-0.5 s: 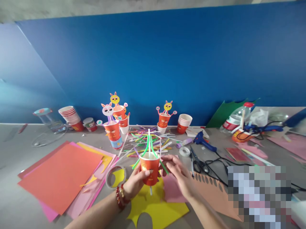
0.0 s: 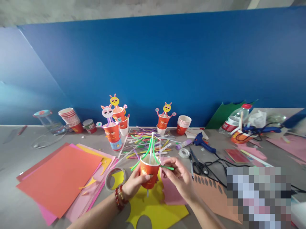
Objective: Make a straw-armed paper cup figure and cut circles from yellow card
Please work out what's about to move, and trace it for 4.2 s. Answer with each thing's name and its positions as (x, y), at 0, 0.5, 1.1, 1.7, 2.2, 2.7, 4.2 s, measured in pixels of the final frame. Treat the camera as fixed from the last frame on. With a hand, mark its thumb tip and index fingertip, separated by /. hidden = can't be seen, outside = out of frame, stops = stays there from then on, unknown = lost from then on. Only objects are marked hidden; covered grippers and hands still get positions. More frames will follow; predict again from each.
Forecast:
red paper cup with green straw arms: (150, 172) (150, 175) (155, 176) (158, 183) (154, 180) (151, 175) (149, 165)
left hand: (150, 176)/(153, 165) (150, 178)/(155, 166) (145, 174)/(150, 156) (143, 168)/(150, 163) (146, 162)/(150, 160) (148, 173)/(151, 152) (154, 173)/(144, 153)
right hand: (164, 168)/(164, 165) (163, 171)/(161, 169) (168, 165)/(166, 167) (170, 167)/(169, 169) (167, 172)/(166, 175) (162, 171)/(162, 171) (160, 172)/(161, 174)

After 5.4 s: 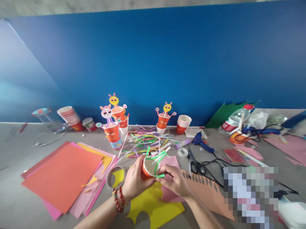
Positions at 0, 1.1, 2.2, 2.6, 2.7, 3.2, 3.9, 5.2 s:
right hand: (157, 179)/(159, 177) (159, 180)/(157, 175) (158, 178)/(158, 178) (173, 165)/(170, 159) (186, 151)/(184, 146) (202, 145)/(203, 142) (201, 145)/(204, 144) unknown

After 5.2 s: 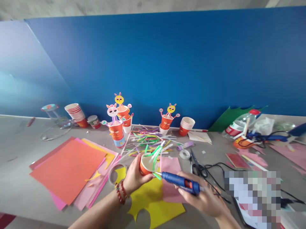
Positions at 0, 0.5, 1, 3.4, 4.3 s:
red paper cup with green straw arms: (147, 165) (148, 166) (148, 167) (148, 167) (152, 181)
blue hot glue gun: hidden (182, 182) (182, 182) (191, 178) (190, 174)
left hand: (155, 176)/(146, 154) (155, 180)/(146, 154) (156, 182)/(147, 155) (154, 180)/(147, 155) (157, 202)/(152, 165)

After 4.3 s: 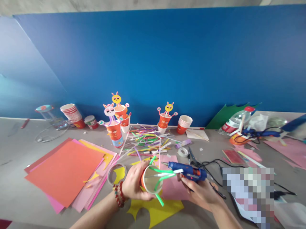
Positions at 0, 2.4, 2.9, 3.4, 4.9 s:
red paper cup with green straw arms: (151, 180) (154, 189) stops
blue hot glue gun: (188, 171) hidden hidden (183, 175) (183, 174)
left hand: (156, 201)/(150, 164) (157, 215)/(153, 168) stops

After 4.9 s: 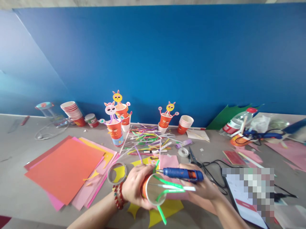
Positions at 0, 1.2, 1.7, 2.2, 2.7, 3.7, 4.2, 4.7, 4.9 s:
red paper cup with green straw arms: (154, 189) (152, 187) (154, 190) (154, 190) (154, 185) (151, 177) (149, 170) stops
blue hot glue gun: (184, 174) (202, 140) (201, 145) stops
left hand: (157, 215)/(153, 168) (154, 209)/(150, 166) (155, 217)/(151, 169) (156, 219)/(152, 169) (158, 209)/(155, 168) (155, 196)/(151, 163) (154, 184)/(147, 157) stops
right hand: (180, 179)/(185, 180) (202, 145)/(206, 142) (176, 154)/(172, 154) (159, 168)/(160, 173) (159, 167)/(161, 172) (163, 169)/(156, 162) (158, 187)/(156, 152) (152, 186)/(154, 154) (152, 187)/(153, 156)

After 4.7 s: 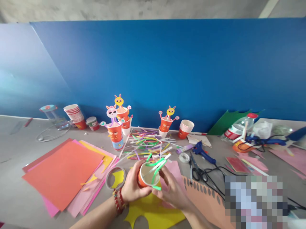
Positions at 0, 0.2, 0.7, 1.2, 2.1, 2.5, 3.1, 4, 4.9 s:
red paper cup with green straw arms: (149, 176) (148, 176) (142, 176) (137, 180) (148, 203) (147, 207) (146, 214) (145, 207) (143, 193)
left hand: (153, 190)/(146, 161) (153, 191)/(147, 162) (136, 168)/(147, 168) (129, 161)/(143, 179) (144, 179)/(157, 210) unknown
right hand: (151, 191)/(154, 158) (152, 193)/(153, 160) (161, 182)/(156, 160) (162, 174)/(157, 161) (162, 179)/(161, 176) (164, 176)/(162, 173) (156, 180)/(152, 176) (142, 174)/(144, 176) (153, 160)/(155, 162)

